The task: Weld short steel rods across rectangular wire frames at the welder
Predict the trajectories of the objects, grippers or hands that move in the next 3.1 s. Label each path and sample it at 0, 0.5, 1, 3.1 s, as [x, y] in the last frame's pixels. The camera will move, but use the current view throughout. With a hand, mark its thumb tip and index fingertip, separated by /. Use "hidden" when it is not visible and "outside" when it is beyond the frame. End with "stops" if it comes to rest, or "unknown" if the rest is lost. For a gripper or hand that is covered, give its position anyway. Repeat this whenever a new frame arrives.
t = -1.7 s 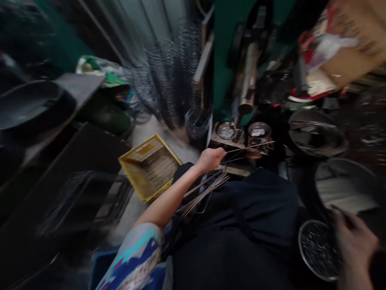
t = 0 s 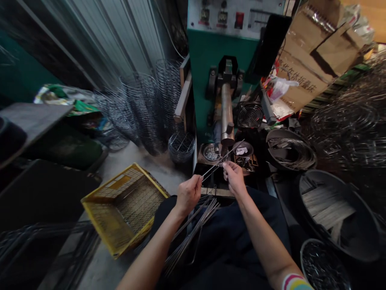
left hand: [201, 179]/[203, 183] [201, 178]/[202, 182] [202, 176]/[203, 179] [112, 249]/[111, 249]
right hand: [223, 163]/[224, 168] [222, 162]/[223, 166] [224, 160]/[223, 164] [205, 229]/[206, 231]

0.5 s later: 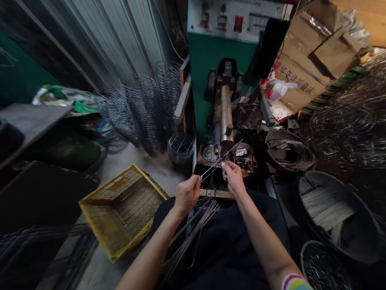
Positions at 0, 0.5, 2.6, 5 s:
left hand: [200, 179]/[202, 183] [202, 177]/[203, 181] [109, 253]/[109, 253] [183, 245]/[184, 224]
right hand: [222, 163]/[223, 167] [224, 162]/[222, 166] [205, 232]/[206, 233] [329, 211]/[324, 205]

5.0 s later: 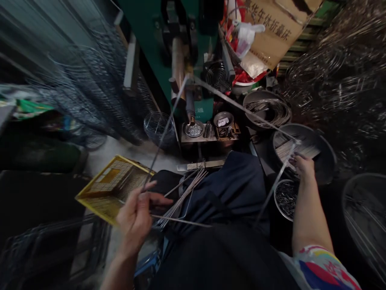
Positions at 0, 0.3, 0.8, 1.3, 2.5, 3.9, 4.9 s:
rectangular wire frame: [217, 165] [210, 199] [200, 177] [201, 174] [214, 174] [201, 168] [178, 100]
short steel rod: hidden hidden [260, 156] [231, 168] [197, 176] [200, 168] [174, 98]
left hand: [147, 198]/[152, 184] [163, 234]/[164, 211] [158, 225]/[153, 205] [169, 210]/[163, 193] [181, 212]/[174, 192] [167, 217]/[158, 198] [155, 129]/[146, 121]
right hand: [293, 154]/[290, 151] [287, 165]/[290, 155] [265, 194]/[262, 165] [240, 207]/[230, 181] [207, 215]/[198, 190] [213, 212]/[199, 189] [192, 125]/[192, 111]

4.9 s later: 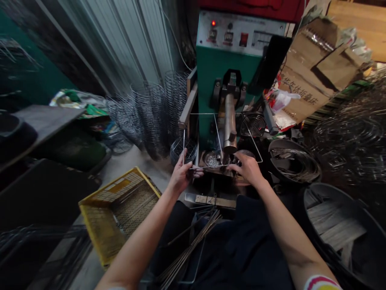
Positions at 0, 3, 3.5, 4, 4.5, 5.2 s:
rectangular wire frame: [221, 140] hidden [241, 194] [236, 195] [238, 186] [226, 181]
small metal clip: hidden hidden [299, 249] [296, 252] [259, 211] [230, 183]
right hand: [227, 166]/[230, 152] [330, 288]/[332, 286] [309, 252]/[304, 245] [304, 266]/[293, 251] [262, 214]/[261, 218] [231, 182]/[230, 189]

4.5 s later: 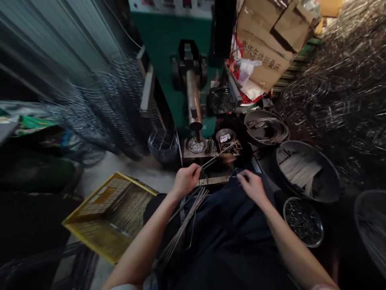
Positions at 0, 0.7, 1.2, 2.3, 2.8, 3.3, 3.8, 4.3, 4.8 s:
rectangular wire frame: [216, 158] [203, 156] [195, 150] [193, 145] [194, 147] [194, 147] [197, 146] [199, 147] [117, 179]
small metal clip: [237, 174] [207, 157] [198, 150] [197, 145] [198, 144] [197, 144] [201, 143] [203, 145] hidden
left hand: [201, 167]/[201, 169] [188, 173]/[191, 174] [182, 171]/[185, 170] [181, 166]/[184, 166] [180, 161]/[183, 163] [180, 162]/[182, 164] [182, 157]/[185, 160] [184, 153]/[187, 155] [103, 208]/[109, 202]
right hand: [239, 175]/[239, 179] [207, 156]/[209, 162] [198, 151]/[200, 156] [197, 146]/[201, 153] [198, 144]/[203, 152] [197, 144]/[199, 150] [202, 143]/[204, 151] [204, 148]/[205, 154] [194, 206]/[195, 208]

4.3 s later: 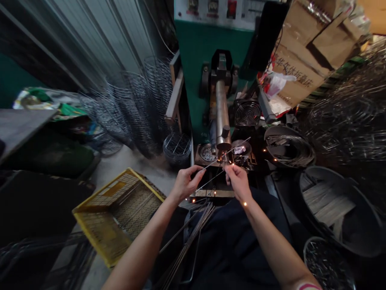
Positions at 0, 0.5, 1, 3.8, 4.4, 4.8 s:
rectangular wire frame: [220, 166] [132, 187] hidden hidden hidden hidden
rectangular wire frame: hidden hidden hidden [195, 226] [206, 214] [220, 218]
short steel rod: hidden hidden hidden hidden [286, 214] [266, 212]
left hand: [204, 171]/[206, 173] [113, 220]/[119, 212] [90, 242]/[93, 241] outside/[155, 254] [163, 289]/[156, 249] [179, 274]/[170, 237]
right hand: [225, 168]/[224, 174] [204, 231]/[205, 233] [203, 233]/[206, 235] unknown

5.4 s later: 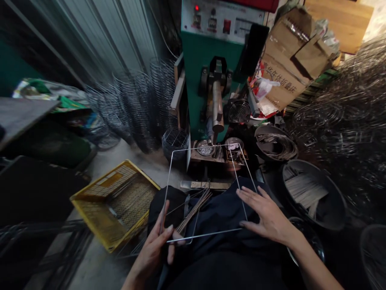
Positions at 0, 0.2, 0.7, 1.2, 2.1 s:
rectangular wire frame: [210, 188] [210, 188] [222, 194] [219, 195] [222, 192]
short steel rod: [238, 183] [238, 183] [224, 188] [218, 193] [223, 191]
left hand: [175, 225]/[167, 204] [175, 226]/[166, 204] [185, 229]/[176, 205] [182, 237]/[171, 211] [187, 236]/[175, 209]
right hand: [244, 223]/[237, 194] [243, 223]/[236, 194] [228, 230]/[220, 200] [226, 246]/[217, 209] [232, 241]/[222, 208]

